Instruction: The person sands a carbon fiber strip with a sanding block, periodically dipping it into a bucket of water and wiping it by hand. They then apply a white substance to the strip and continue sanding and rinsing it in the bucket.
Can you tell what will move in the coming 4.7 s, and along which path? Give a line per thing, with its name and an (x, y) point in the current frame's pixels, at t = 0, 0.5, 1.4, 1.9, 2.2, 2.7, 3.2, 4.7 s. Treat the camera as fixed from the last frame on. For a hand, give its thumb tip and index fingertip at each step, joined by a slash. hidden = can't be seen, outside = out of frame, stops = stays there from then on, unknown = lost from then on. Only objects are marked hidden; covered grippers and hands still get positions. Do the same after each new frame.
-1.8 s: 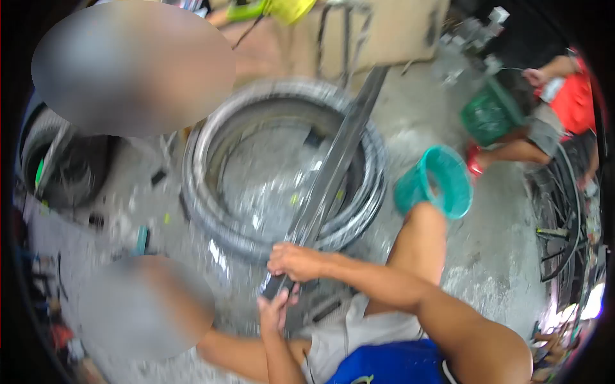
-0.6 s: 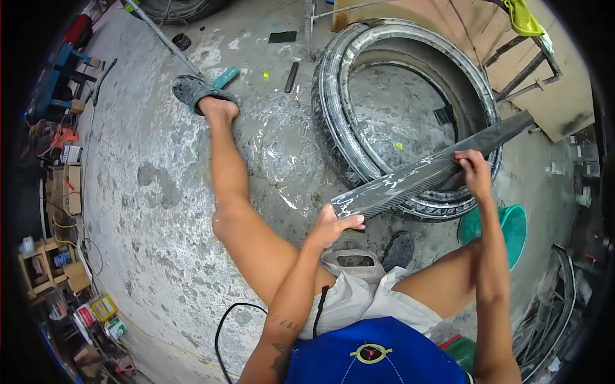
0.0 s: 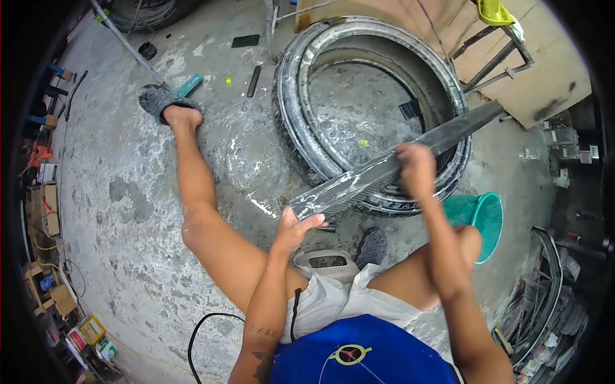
long carbon fiber strip: (399, 161) (401, 160) (399, 159) (397, 165) (401, 158) (412, 154) (412, 151) (399, 160)
left hand: (322, 215)/(319, 197) (320, 212)/(319, 196) (317, 215)/(316, 203) (317, 218)/(315, 204) (315, 215)/(311, 196) (311, 216)/(306, 195) (309, 214)/(305, 195) (344, 207)/(319, 171)
right hand: (407, 155)/(403, 152) (381, 165)/(383, 163) (373, 171)/(375, 172) (358, 184)/(358, 186) (364, 178)/(365, 181) (352, 186)/(350, 188) (383, 158)/(385, 160) (389, 159)/(392, 145)

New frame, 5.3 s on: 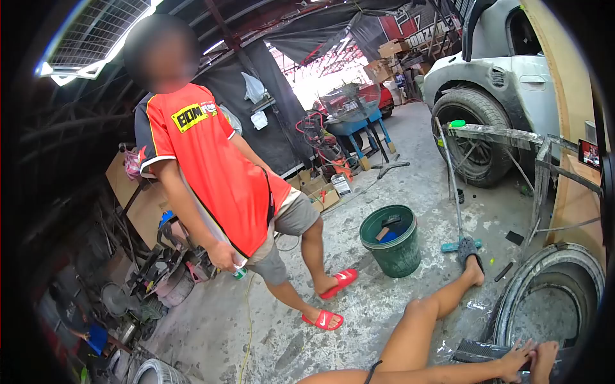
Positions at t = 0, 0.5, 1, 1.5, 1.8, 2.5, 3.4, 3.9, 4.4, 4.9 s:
long carbon fiber strip: (527, 355) (535, 361) (542, 362) (557, 359) hidden hidden (556, 358) (545, 363) (541, 364) (540, 361)
left hand: outside/(539, 347) (517, 374)/(533, 337) (522, 371)/(532, 343) (523, 373)/(530, 345) (521, 373)/(530, 345) (522, 372)/(531, 343) (521, 370)/(532, 343) (518, 375)/(530, 347) (517, 374)/(529, 346) outside/(524, 356)
right hand: (534, 354)/(541, 350) (550, 356)/(551, 359) (541, 363)/(540, 361) unknown

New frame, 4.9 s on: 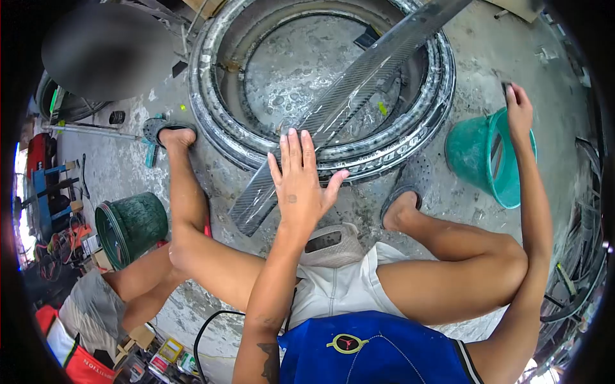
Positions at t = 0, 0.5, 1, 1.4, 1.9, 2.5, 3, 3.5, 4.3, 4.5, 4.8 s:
long carbon fiber strip: (341, 101) (344, 98) (341, 103) (367, 77) (373, 73) (360, 84) (355, 90) (374, 69) (352, 94) (352, 98) (356, 92)
small dark sanding block: (506, 90) (500, 136) (494, 147) (509, 87) (316, 124) hidden hidden hidden hidden hidden hidden
left hand: (346, 166)/(306, 127) (349, 166)/(318, 121) (280, 233)/(235, 206) (276, 224)/(236, 192) (270, 211)/(238, 181) (262, 209)/(237, 180) (262, 207)/(237, 179) stops
right hand: (505, 82)/(503, 78) (500, 130)/(500, 126) (491, 139)/(489, 135) (511, 87)/(509, 78) (334, 123)/(319, 119) (375, 61)/(369, 59) (368, 72)/(362, 72) (410, 38)/(408, 34) (413, 43)/(410, 34) (409, 40)/(405, 32) (390, 51)/(388, 46)

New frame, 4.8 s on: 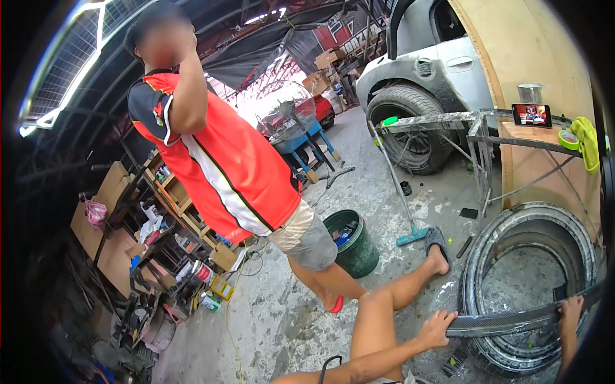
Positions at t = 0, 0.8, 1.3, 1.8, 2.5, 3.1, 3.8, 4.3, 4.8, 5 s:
long carbon fiber strip: (533, 319) (530, 319) (531, 318) (540, 319) (550, 314) (544, 317) (542, 316) (528, 319) (530, 320) (539, 313)
small dark sanding block: hidden hidden hidden hidden hidden hidden hidden hidden (553, 338) (543, 322)
left hand: (445, 333)/(456, 309) (444, 334)/(455, 310) (444, 334)/(455, 310) (444, 333)/(456, 309) (443, 334)/(454, 311) (446, 334)/(456, 311) (516, 351)/(513, 316) (490, 348)/(499, 315) (496, 350)/(501, 315) (523, 350)/(534, 315)
right hand: (563, 307)/(564, 302) (570, 302)/(571, 301) (578, 302)/(580, 298) (574, 304)/(575, 302) (565, 313)/(566, 312) (544, 318)/(541, 315) unknown

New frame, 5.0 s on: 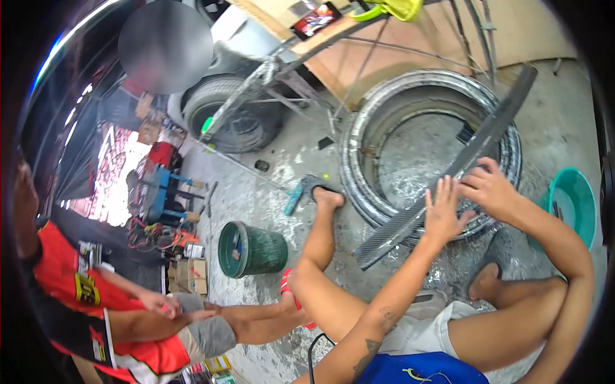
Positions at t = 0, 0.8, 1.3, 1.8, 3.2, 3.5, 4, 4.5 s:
long carbon fiber strip: (454, 173) (468, 169) (463, 171) (458, 176) (433, 201) (436, 198) (434, 201) (444, 187)
small dark sanding block: (463, 181) (496, 133) (482, 147) hidden (447, 186) hidden hidden hidden
left hand: (469, 213)/(451, 178) (386, 266)/(366, 232) (388, 262)/(370, 229) (386, 261)/(372, 228) (378, 264)/(375, 231) stops
right hand: (477, 188)/(464, 177) (501, 139)/(491, 132) (481, 156)/(476, 147) (464, 167)/(461, 166) (443, 195)/(440, 194) (415, 227)/(410, 226) (452, 188)/(448, 184) (469, 163)/(469, 161)

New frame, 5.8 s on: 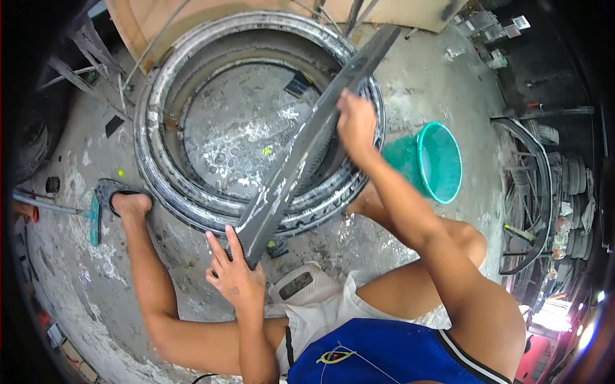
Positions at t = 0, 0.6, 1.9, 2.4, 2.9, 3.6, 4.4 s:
long carbon fiber strip: (314, 134) (313, 138) (305, 150) (301, 149) (300, 150) (313, 131) (314, 118)
left hand: (251, 262)/(225, 224) (249, 271)/(227, 225) (246, 273)/(225, 225) (245, 272)/(225, 225) (248, 273)/(226, 225) (244, 274)/(227, 224) (253, 274)/(214, 236)
right hand: (345, 101)/(344, 91) (359, 80)/(358, 75) (329, 132)/(321, 125) (313, 177)/(297, 167) (311, 172)/(297, 167) (403, 95)/(385, 77) (427, 155)/(425, 151)

